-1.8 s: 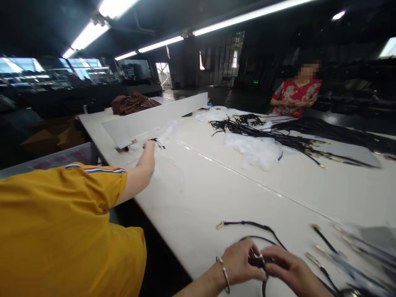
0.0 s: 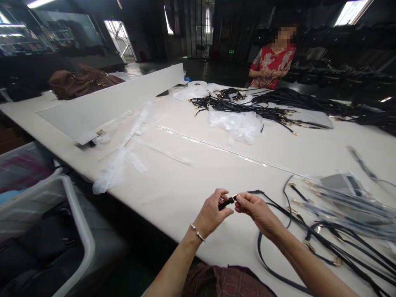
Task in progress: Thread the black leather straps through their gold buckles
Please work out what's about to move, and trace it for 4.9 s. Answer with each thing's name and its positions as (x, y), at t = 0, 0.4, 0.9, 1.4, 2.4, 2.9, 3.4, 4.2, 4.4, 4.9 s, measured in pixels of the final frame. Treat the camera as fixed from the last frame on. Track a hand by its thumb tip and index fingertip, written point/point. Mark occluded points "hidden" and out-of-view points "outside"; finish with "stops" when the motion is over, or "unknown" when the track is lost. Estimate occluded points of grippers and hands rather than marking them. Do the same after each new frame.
short black strap with gold buckle and clasp: (226, 202) (204, 169) (182, 159) stops
long black strap with gold clasp: (289, 216) (289, 216) (289, 216) (289, 216) (286, 208) (225, 166) (202, 154) stops
two-piece black strap with gold buckle: (310, 232) (310, 232) (310, 232) (310, 232) (310, 232) (310, 232) (310, 232) (308, 220) (324, 237) (330, 242)
left hand: (230, 209)/(228, 195) (207, 173)/(205, 166) (251, 217)/(267, 213) (252, 197)/(252, 187) unknown
right hand: (236, 197)/(235, 203) (237, 187)/(234, 185) (304, 275)/(295, 266) outside/(350, 292) (319, 220)/(312, 213) (316, 151)/(310, 155) (318, 197)/(317, 198) (361, 254)/(341, 250) (359, 245)/(339, 239) (358, 246)/(338, 236)

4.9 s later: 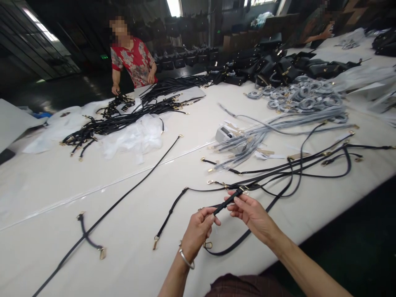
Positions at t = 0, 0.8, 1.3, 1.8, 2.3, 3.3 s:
two-piece black strap with gold buckle: (230, 200) (233, 205) (229, 201) (229, 203) (229, 219) (266, 218)
left hand: (216, 215)/(219, 212) (220, 218)/(225, 223) (217, 213)/(222, 217) (214, 220)/(215, 217) (226, 227)/(226, 216) (270, 225)/(264, 214)
right hand: (234, 198)/(229, 193) (240, 198)/(237, 200) (236, 197)/(232, 195) (236, 198)/(231, 194) (234, 217)/(226, 216) (273, 211)/(265, 206)

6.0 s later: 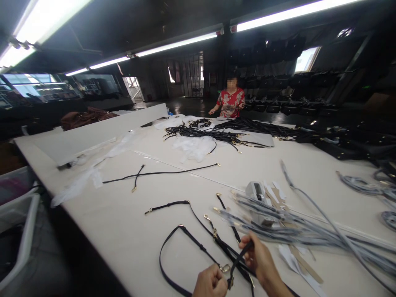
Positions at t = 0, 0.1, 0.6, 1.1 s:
two-piece black strap with gold buckle: (235, 264) (222, 270) (212, 250) (216, 260)
left hand: (225, 282)/(220, 286) (219, 272)/(216, 280) (213, 254)/(215, 254) (212, 254)/(212, 256)
right hand: (246, 231)/(243, 241) (254, 224)/(250, 228) (212, 252)/(212, 250) (222, 242)/(224, 253)

